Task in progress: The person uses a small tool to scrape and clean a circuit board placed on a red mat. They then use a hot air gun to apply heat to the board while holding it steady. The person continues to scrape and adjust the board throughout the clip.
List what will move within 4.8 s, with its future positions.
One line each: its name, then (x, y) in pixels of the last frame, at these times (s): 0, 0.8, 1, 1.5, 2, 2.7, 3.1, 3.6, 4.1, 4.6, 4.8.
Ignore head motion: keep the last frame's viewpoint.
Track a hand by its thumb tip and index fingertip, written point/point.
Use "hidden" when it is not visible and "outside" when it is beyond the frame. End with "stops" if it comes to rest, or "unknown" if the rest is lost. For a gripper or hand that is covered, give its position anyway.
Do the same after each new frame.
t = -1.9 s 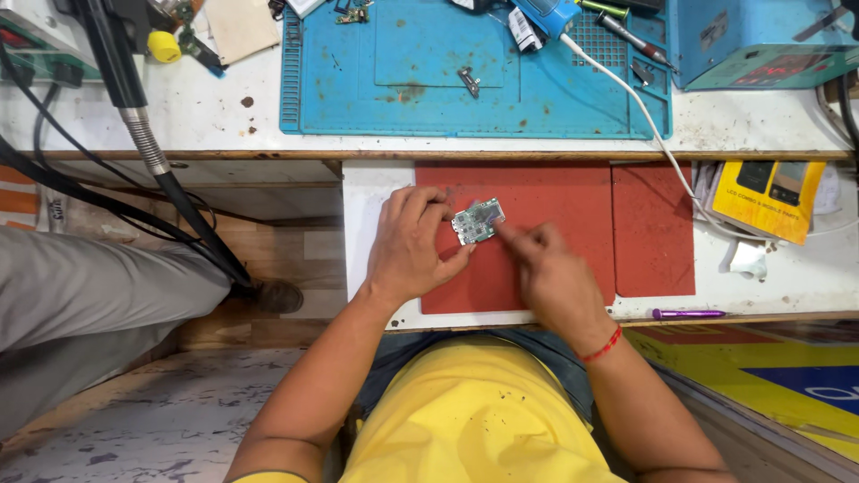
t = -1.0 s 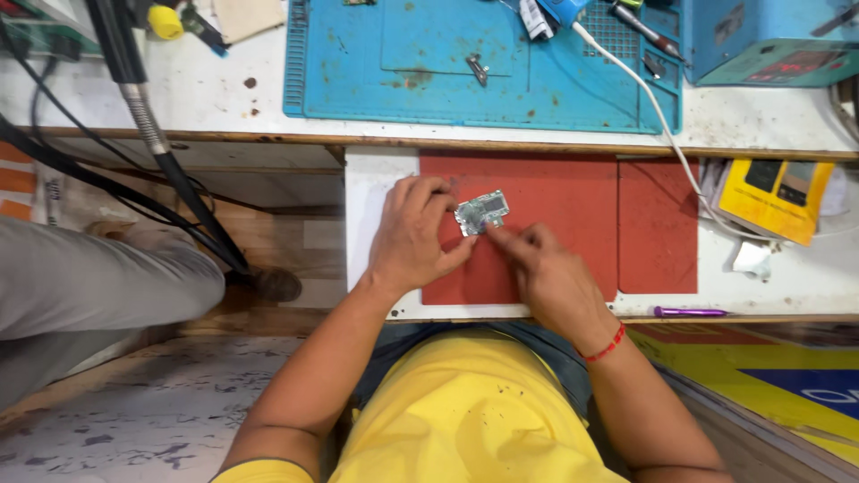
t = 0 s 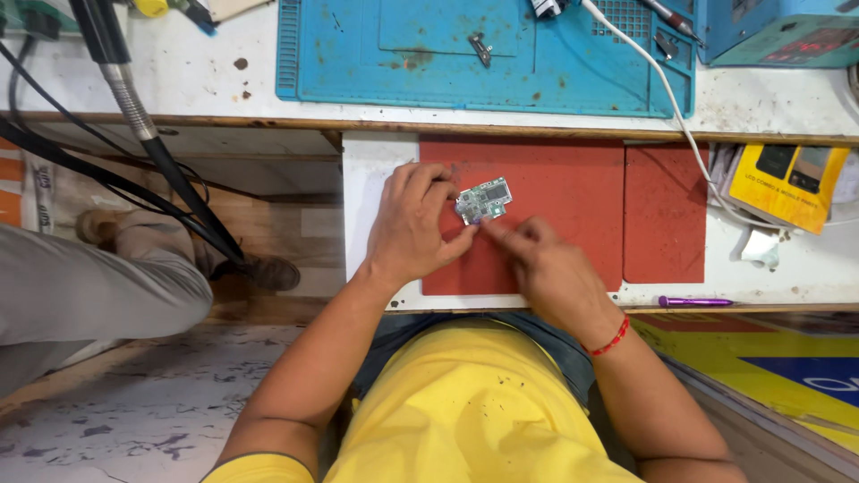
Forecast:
purple and teal toothbrush: (479, 221) (489, 212) (483, 220) (481, 222) (480, 220) (466, 206) (500, 204) (482, 206) (490, 200) (490, 209) (473, 218)
right hand: (524, 249)/(495, 213) (528, 244)/(498, 207) (535, 250)/(501, 211) (530, 253)/(499, 214) (528, 252)/(496, 214) (507, 247)/(474, 210) (528, 252)/(496, 213) (515, 244)/(486, 207) (518, 240)/(491, 204) (527, 252)/(492, 212) (514, 252)/(484, 214)

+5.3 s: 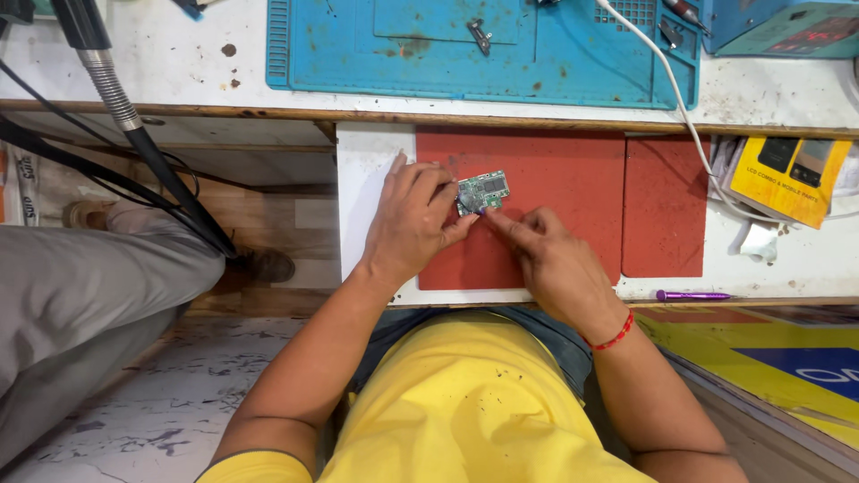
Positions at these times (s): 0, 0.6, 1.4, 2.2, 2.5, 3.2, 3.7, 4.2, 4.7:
purple and teal toothbrush: (483, 211) (505, 193) (485, 206) (487, 206) (496, 212) (478, 204) (480, 207) (485, 203) (479, 207)

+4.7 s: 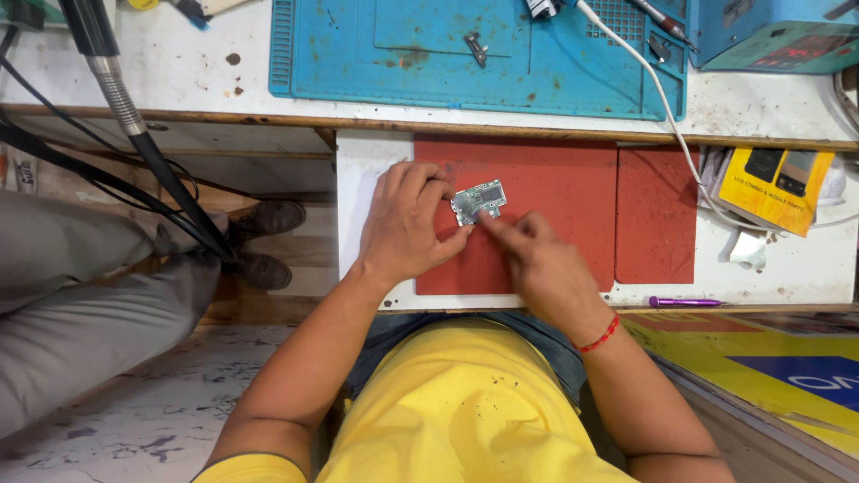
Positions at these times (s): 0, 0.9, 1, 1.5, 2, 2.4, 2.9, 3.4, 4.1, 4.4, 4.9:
purple and teal toothbrush: (478, 215) (502, 197) (477, 218) (487, 205) (490, 207) (495, 196) (500, 200) (493, 198) (478, 203) (479, 198) (481, 222)

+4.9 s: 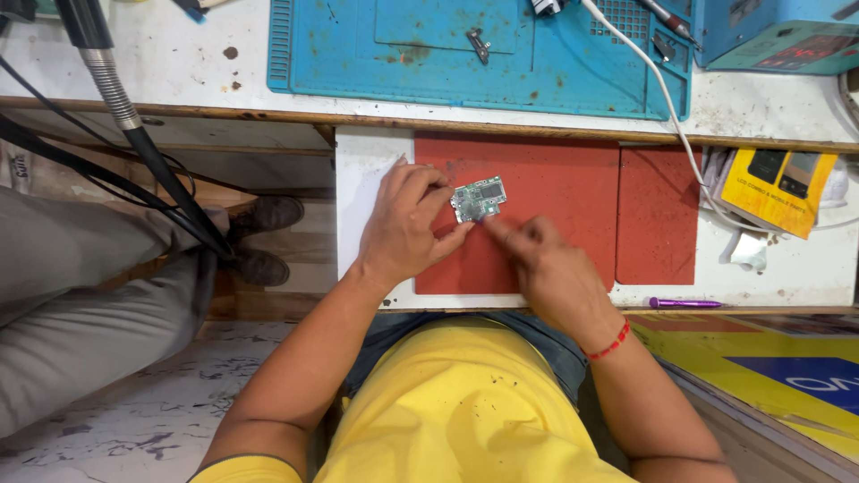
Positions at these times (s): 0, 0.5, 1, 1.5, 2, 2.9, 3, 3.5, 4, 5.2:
purple and teal toothbrush: (483, 220) (479, 223) (477, 221) (479, 221) (478, 221) (501, 192) (480, 209) (488, 207) (491, 199) (502, 186)

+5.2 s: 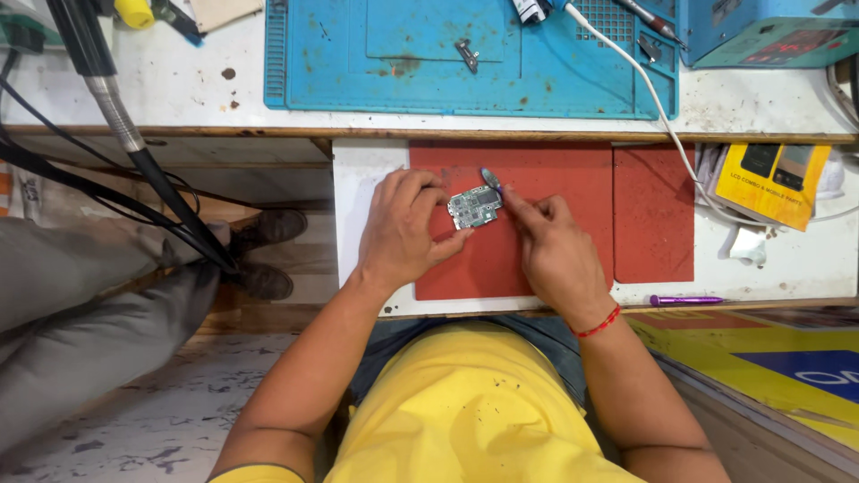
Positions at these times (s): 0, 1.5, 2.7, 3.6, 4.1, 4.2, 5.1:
purple and teal toothbrush: (499, 189) (490, 208) (499, 206) (487, 221) (482, 221) (509, 195) (476, 218)

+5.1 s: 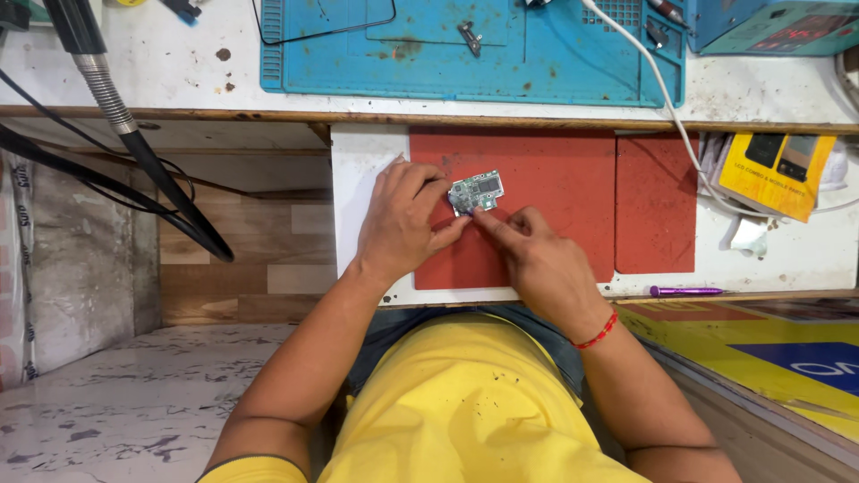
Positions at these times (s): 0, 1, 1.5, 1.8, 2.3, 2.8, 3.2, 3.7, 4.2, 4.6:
small green circuit board: (475, 192) (461, 188) (461, 188) (461, 188) (461, 188) (458, 199) (458, 200) (519, 166) (518, 177) (517, 188)
purple and teal toothbrush: (474, 209) (581, 173) (562, 200) (562, 200) (562, 200) (562, 200) (562, 200) hidden hidden hidden
black hot air gun with hose: (77, 27) outside (445, 213) (448, 217) (363, 224) (371, 229) (364, 227) (407, 196) stops
left hand: (463, 224)/(449, 183) (178, 37)/(143, 17) (423, 242)/(391, 219) (451, 274)/(417, 223) (385, 209)/(392, 198) (392, 219)/(394, 201) (384, 215)/(388, 201) (429, 182)/(427, 171) stops
right hand: (516, 241)/(488, 208) (576, 196)/(598, 167) (474, 225)/(489, 186) (457, 235)/(474, 196) (518, 200)/(533, 169) (497, 217)/(493, 178) (489, 206)/(479, 171) (540, 176)/(544, 143) (533, 189)/(533, 151) (529, 191)/(522, 160)

